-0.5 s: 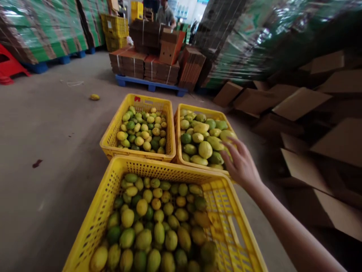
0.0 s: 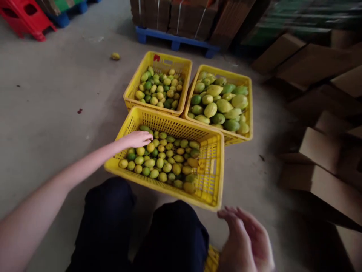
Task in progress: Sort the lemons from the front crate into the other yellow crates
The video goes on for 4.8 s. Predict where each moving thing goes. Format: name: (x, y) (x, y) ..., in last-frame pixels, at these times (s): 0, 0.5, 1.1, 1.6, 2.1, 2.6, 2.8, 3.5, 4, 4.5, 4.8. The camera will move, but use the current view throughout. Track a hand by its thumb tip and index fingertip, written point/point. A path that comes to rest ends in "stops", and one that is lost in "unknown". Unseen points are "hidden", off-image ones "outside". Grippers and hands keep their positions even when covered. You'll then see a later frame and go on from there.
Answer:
large oblong green lemon: hidden hidden hidden hidden (165, 140) (208, 158) (221, 164) (218, 162) (218, 162) (221, 155) (220, 146)
yellow and green lemon: hidden hidden hidden hidden hidden hidden hidden hidden hidden (185, 122) (194, 133)
left hand: (151, 140)/(151, 139) (150, 156)/(151, 151) (148, 155)/(146, 149) (148, 156)/(146, 151) (165, 145)/(163, 139) (160, 134)/(161, 138) (151, 150)/(152, 147) (161, 153)/(159, 151) (159, 170)/(167, 166) (187, 114)/(190, 122) (199, 143)/(194, 125)
right hand: (232, 217)/(238, 212) (321, 160)/(315, 157) (241, 163)/(242, 162) (239, 162)/(240, 162) (233, 154)/(230, 151) (215, 149)/(217, 147) (229, 157)/(231, 156) (230, 166)/(227, 158) (227, 161)/(226, 159) (226, 155)/(227, 151) (209, 147)/(225, 136)

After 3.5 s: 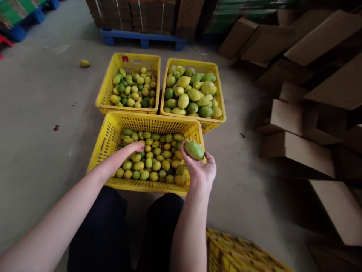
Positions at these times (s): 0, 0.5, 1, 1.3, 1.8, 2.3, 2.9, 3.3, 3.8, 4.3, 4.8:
large oblong green lemon: (194, 150) (193, 150) (189, 144) (183, 136) (181, 137) (187, 142) (185, 148) (183, 150) (176, 145) (177, 144) (174, 140)
yellow and green lemon: hidden hidden (152, 119) (159, 129) (162, 135) (167, 134) (158, 138) (150, 140) (150, 139) (147, 136) (156, 130)
left hand: (147, 153)/(145, 152) (148, 171)/(155, 165) (150, 111)/(157, 119) (164, 137)/(158, 121) (165, 144)/(163, 125) (160, 137)/(167, 129) (154, 125)/(158, 126) (150, 127)/(153, 130) (147, 129)/(152, 128) (143, 129)/(147, 127) (163, 137)/(155, 121)
right hand: (204, 152)/(202, 145) (200, 148)/(201, 146) (192, 143)/(194, 138) (173, 140)/(187, 125) (172, 144)/(189, 127) (198, 139)/(192, 136) (195, 133)/(181, 136) (190, 135)/(181, 135) (181, 134)/(179, 135) (181, 134)/(178, 135) (165, 140)/(179, 126)

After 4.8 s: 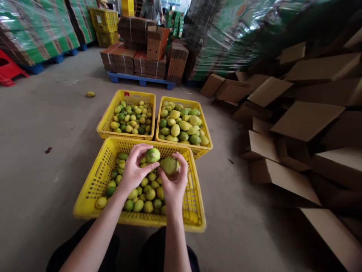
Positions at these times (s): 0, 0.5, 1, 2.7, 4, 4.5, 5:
large oblong green lemon: (169, 165) (160, 160) (161, 167) (188, 174) (193, 130) (177, 119) (177, 119)
yellow and green lemon: (153, 156) (146, 153) (137, 161) (146, 188) (129, 187) (129, 187) hidden
left hand: (160, 163)/(153, 148) (140, 148)/(144, 143) (137, 145)/(144, 152) (153, 176)/(157, 173) unknown
right hand: (161, 166)/(173, 154) (154, 168)/(166, 155) (169, 162)/(159, 158) (193, 176)/(196, 168) (184, 130)/(184, 127) (176, 129)/(179, 120) (164, 190)/(162, 186)

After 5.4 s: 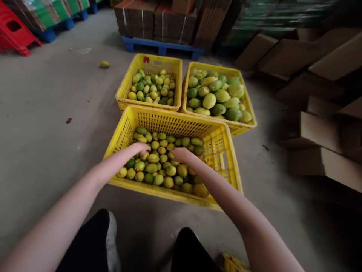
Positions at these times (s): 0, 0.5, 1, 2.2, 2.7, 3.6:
large yellow lemon: hidden (139, 155) (156, 147) (193, 157) (183, 149) (182, 148)
pale green lemon: hidden hidden hidden (149, 160) (158, 143) (159, 147)
left hand: (142, 159)/(149, 154) (149, 158)/(148, 154) (157, 154)/(154, 146) (152, 165)/(153, 157) (158, 153)/(158, 138) (160, 151)/(163, 134)
right hand: (173, 158)/(170, 155) (177, 166)/(176, 163) (167, 155)/(164, 153) (191, 150)/(192, 151) (186, 147)/(185, 144) (182, 148)/(182, 141)

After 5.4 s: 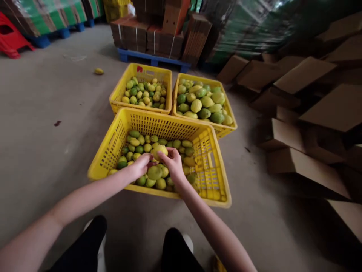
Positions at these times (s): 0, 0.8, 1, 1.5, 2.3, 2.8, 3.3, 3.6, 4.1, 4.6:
large yellow lemon: (160, 153) (190, 147) (188, 149) (175, 142) (173, 144) (173, 153) (175, 151) (170, 147) (178, 146) (176, 146)
pale green lemon: hidden hidden (165, 159) (157, 141) (157, 142) (151, 145) (151, 143) (147, 145) (154, 140) (155, 139)
left hand: (159, 157)/(160, 160) (176, 165)/(171, 157) (172, 164)/(167, 156) (157, 147)/(156, 133) (165, 146)/(158, 134) (152, 135)/(159, 140) (148, 135)/(154, 136) (146, 133)/(149, 135) (152, 130)/(154, 128) (153, 133)/(157, 126)
right hand: (158, 154)/(163, 153) (195, 143)/(194, 146) (193, 143)/(191, 147) (173, 147)/(180, 137) (177, 143)/(174, 138) (179, 142)/(172, 145) (176, 143)/(171, 145) (171, 146)/(172, 140) (185, 135)/(182, 134) (185, 133)/(181, 132)

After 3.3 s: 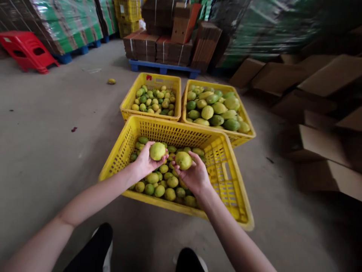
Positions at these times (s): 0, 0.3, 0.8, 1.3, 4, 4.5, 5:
left hand: (155, 143)/(161, 144) (153, 141)/(156, 143) (159, 138)/(162, 136) (160, 141)/(164, 134) unknown
right hand: (185, 152)/(179, 154) (178, 156)/(179, 149) (193, 144)/(190, 143) (194, 142)/(190, 141) (261, 131)/(255, 129) (183, 187)/(179, 182) (167, 188)/(165, 181)

